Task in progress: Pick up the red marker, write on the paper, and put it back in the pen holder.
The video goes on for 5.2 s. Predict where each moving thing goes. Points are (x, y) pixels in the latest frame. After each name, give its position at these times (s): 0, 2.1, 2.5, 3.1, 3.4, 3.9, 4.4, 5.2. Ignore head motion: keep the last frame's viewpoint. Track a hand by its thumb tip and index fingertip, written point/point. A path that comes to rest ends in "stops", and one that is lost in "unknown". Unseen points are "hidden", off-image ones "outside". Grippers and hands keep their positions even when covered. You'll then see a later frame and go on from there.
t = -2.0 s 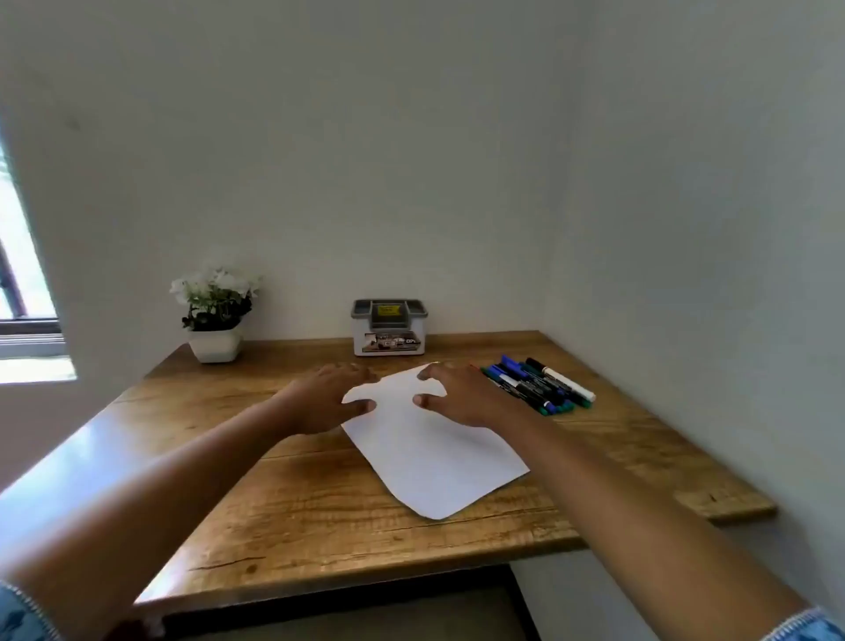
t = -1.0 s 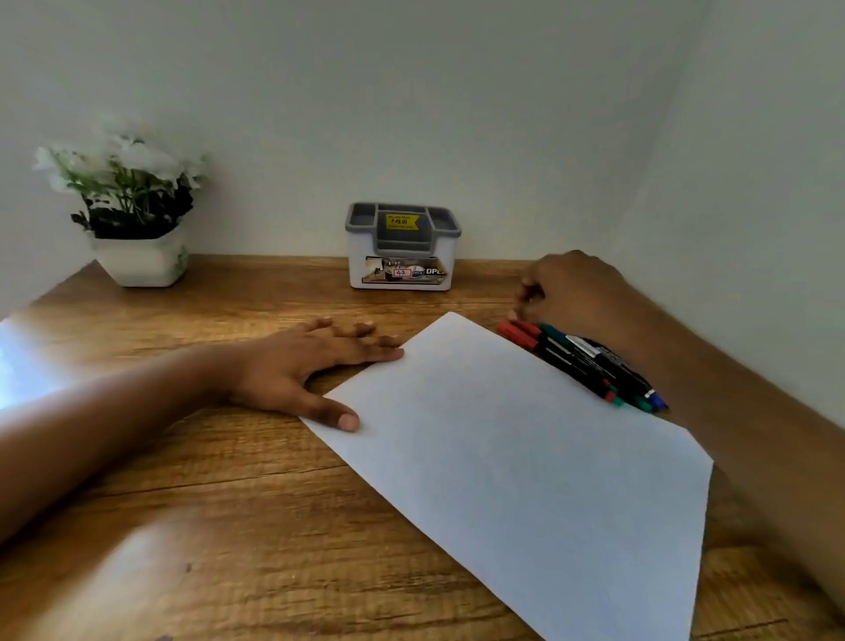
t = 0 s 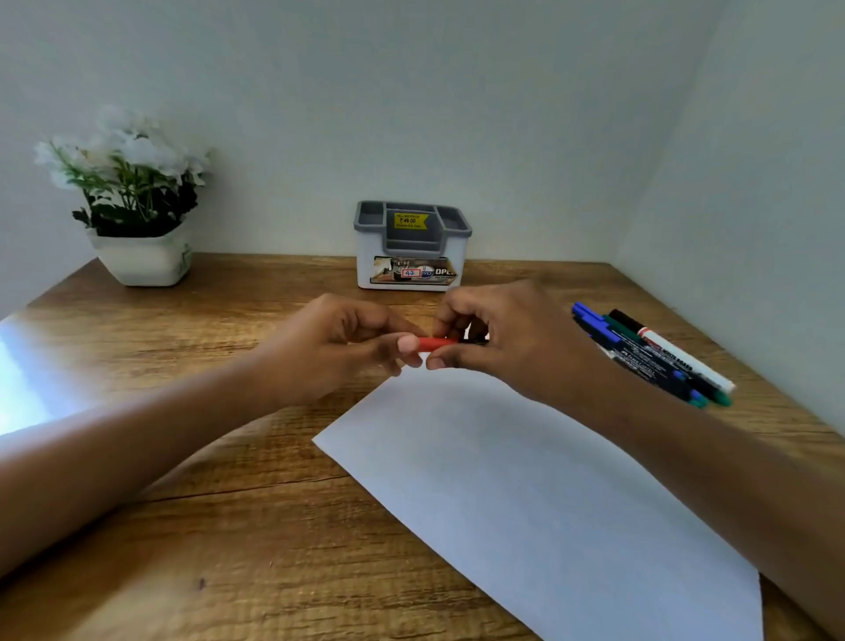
black marker with red cap: (469, 344) (405, 264) (397, 401) hidden hidden hidden hidden hidden
right hand: (421, 362)/(436, 339) (397, 303)/(384, 282) (349, 418)/(352, 416) unknown

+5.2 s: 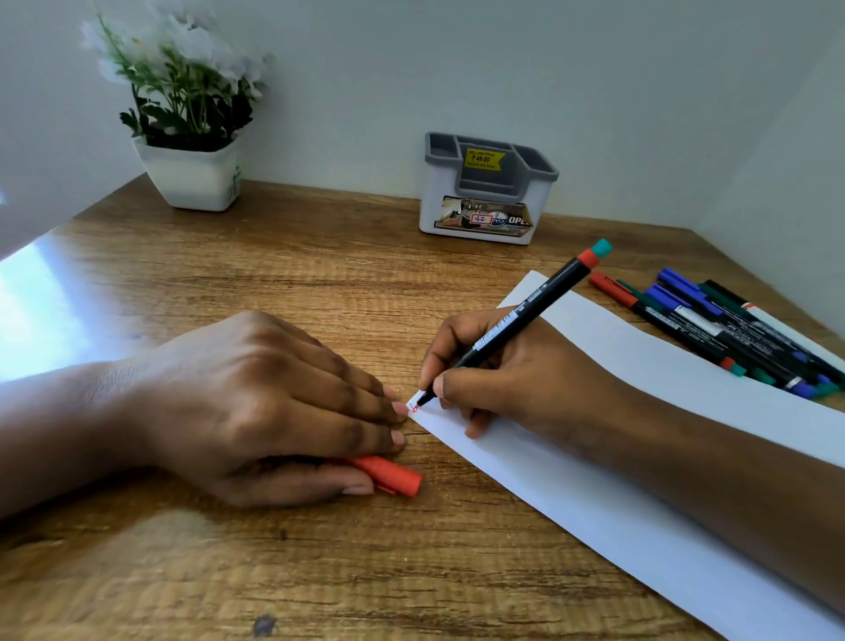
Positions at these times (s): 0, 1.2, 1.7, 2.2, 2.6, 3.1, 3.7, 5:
black marker with red cap: hidden hidden hidden (546, 289) (675, 170) (639, 193) (642, 155) (445, 121)

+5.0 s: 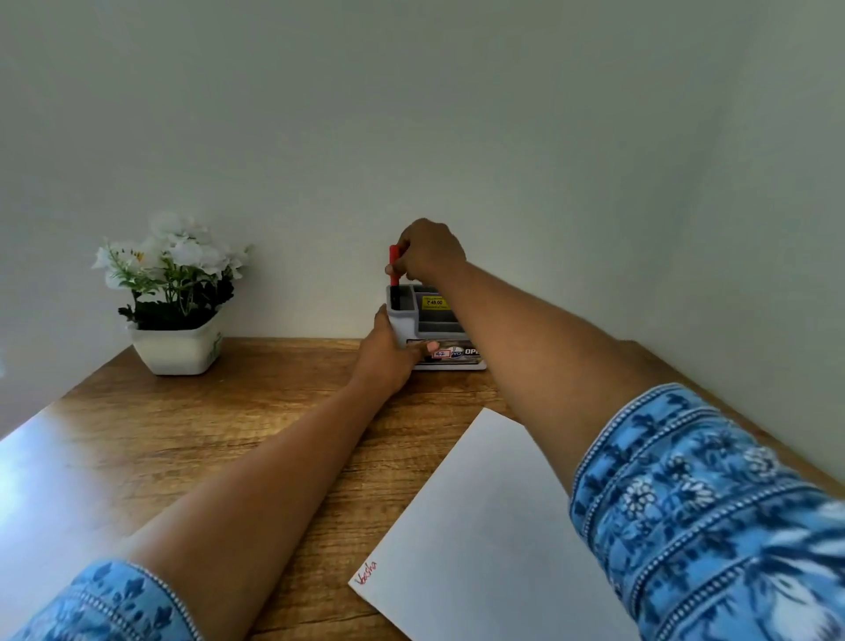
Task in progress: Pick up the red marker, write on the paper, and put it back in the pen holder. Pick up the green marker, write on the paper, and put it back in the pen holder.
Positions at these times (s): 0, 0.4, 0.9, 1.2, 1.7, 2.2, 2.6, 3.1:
black marker with red cap: (609, 448) (609, 448) (609, 448) (606, 449) (530, 469) (517, 462) stops
left hand: (435, 340)/(396, 305) (431, 349)/(381, 312) (430, 568)/(446, 473) (429, 594)/(456, 495) (451, 503)/(449, 418) (451, 481)/(450, 475) (442, 472)/(441, 475) (437, 469)/(435, 472)
right hand: (383, 275)/(401, 258) (431, 277)/(442, 271) (585, 430)/(594, 426) (585, 439)/(592, 436) (507, 473)/(510, 461) (485, 467)/(482, 452) (483, 462)/(480, 450) (494, 458)/(483, 438)

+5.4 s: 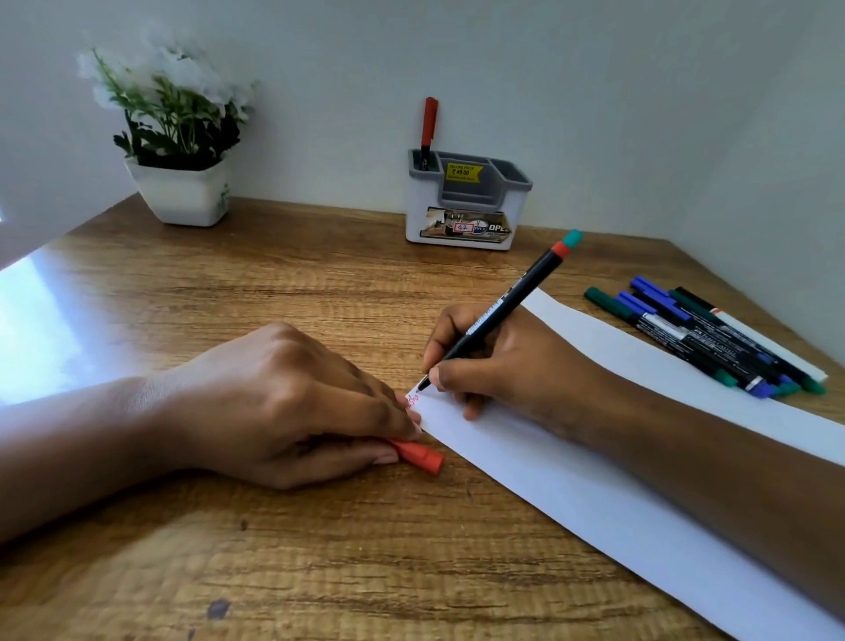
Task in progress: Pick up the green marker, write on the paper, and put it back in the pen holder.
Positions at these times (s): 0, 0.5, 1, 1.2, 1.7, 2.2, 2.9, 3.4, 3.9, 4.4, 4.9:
black marker with red cap: (499, 311) (501, 308) (505, 299) (518, 316) (509, 311) (514, 308) (511, 307) (514, 303) (536, 292) (547, 295) (641, 193)
left hand: (392, 429)/(388, 431) (392, 431)/(394, 424) (388, 426)/(389, 427) (391, 427)/(391, 429) (394, 427)/(395, 427) (381, 421)/(383, 424) (386, 425)/(388, 426) (389, 431)/(389, 426) (375, 441)/(389, 427) (396, 423)/(413, 408) (437, 280)/(431, 281)
right hand: (427, 378)/(428, 374) (428, 375)/(430, 371) (420, 341)/(434, 350) (431, 370)/(430, 367) (433, 370)/(430, 373) (434, 362)/(432, 366) (431, 360)/(432, 368) (432, 355)/(442, 363) (442, 328)/(451, 338) (450, 334)/(445, 327) (528, 216)/(488, 232)

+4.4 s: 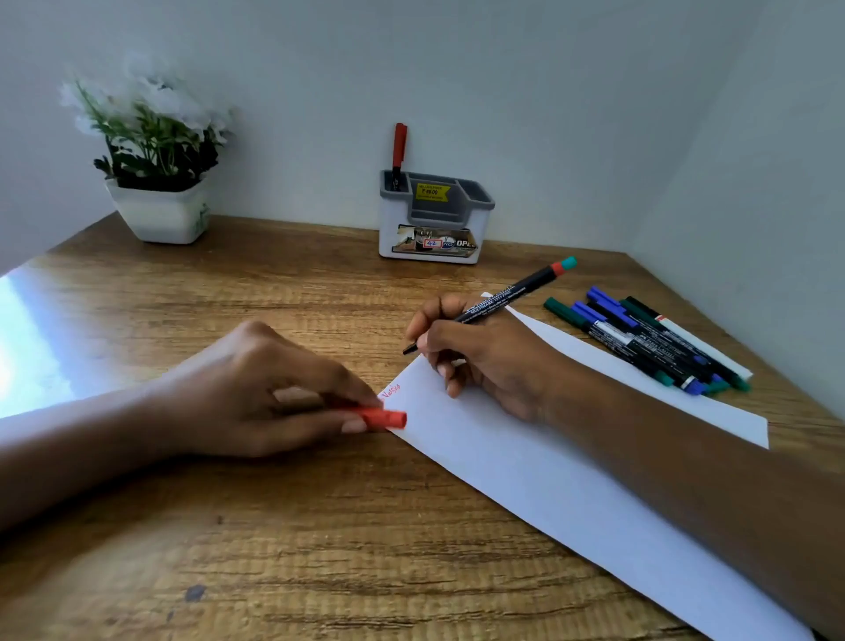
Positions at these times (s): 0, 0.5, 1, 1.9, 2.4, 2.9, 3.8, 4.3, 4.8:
black marker with red cap: (491, 305) (547, 224) (533, 229) (495, 231) (483, 147) (420, 146) (414, 168) stops
black marker with green cap: (606, 339) (606, 339) (606, 339) (606, 339) (606, 339) (606, 339) (606, 339) (606, 339) (561, 322)
left hand: (361, 423)/(378, 410) (391, 294)/(392, 294) (393, 297)/(394, 297) (408, 283)/(415, 278) (432, 219)/(373, 182) (421, 226)/(383, 174) (421, 242)/(368, 197) (442, 418)/(451, 351) (450, 427)/(445, 338)
right hand: (414, 342)/(409, 335) (477, 236)/(441, 250) (464, 238)/(464, 246) (442, 242)/(441, 250) (487, 150)/(476, 163) (422, 141)/(434, 138) (457, 194)/(471, 186) (583, 323)/(603, 316) (540, 321)/(551, 316)

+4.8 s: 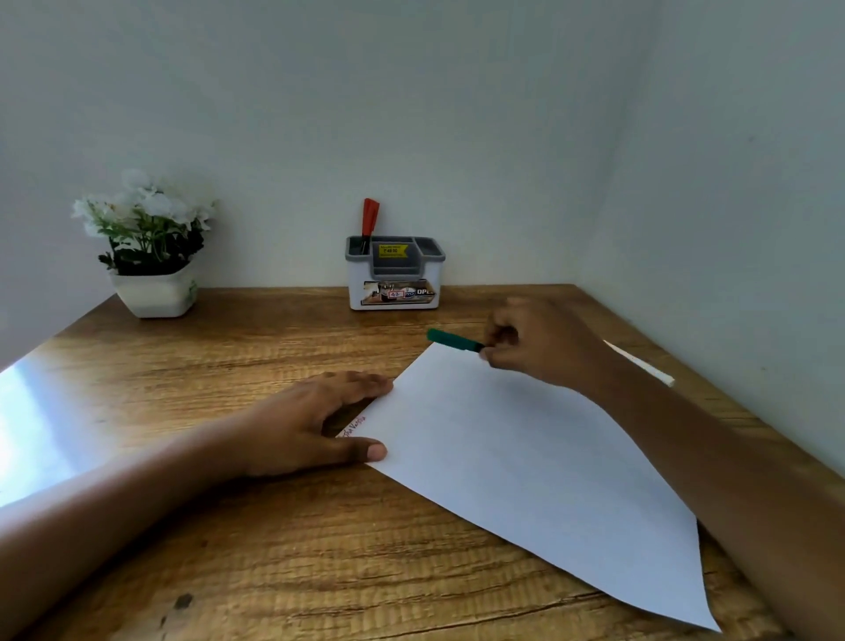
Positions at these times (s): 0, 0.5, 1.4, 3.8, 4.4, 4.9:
black marker with green cap: (498, 352) (425, 365) (449, 342) (435, 358) stops
left hand: (394, 447)/(399, 376) (385, 374)/(395, 356) (386, 353)/(394, 364) (344, 486)/(365, 457) stops
right hand: (482, 353)/(492, 347) (422, 372)/(417, 363) (444, 347)/(439, 341) (378, 394)/(372, 394) (377, 389)/(375, 388) (379, 395)/(373, 399)

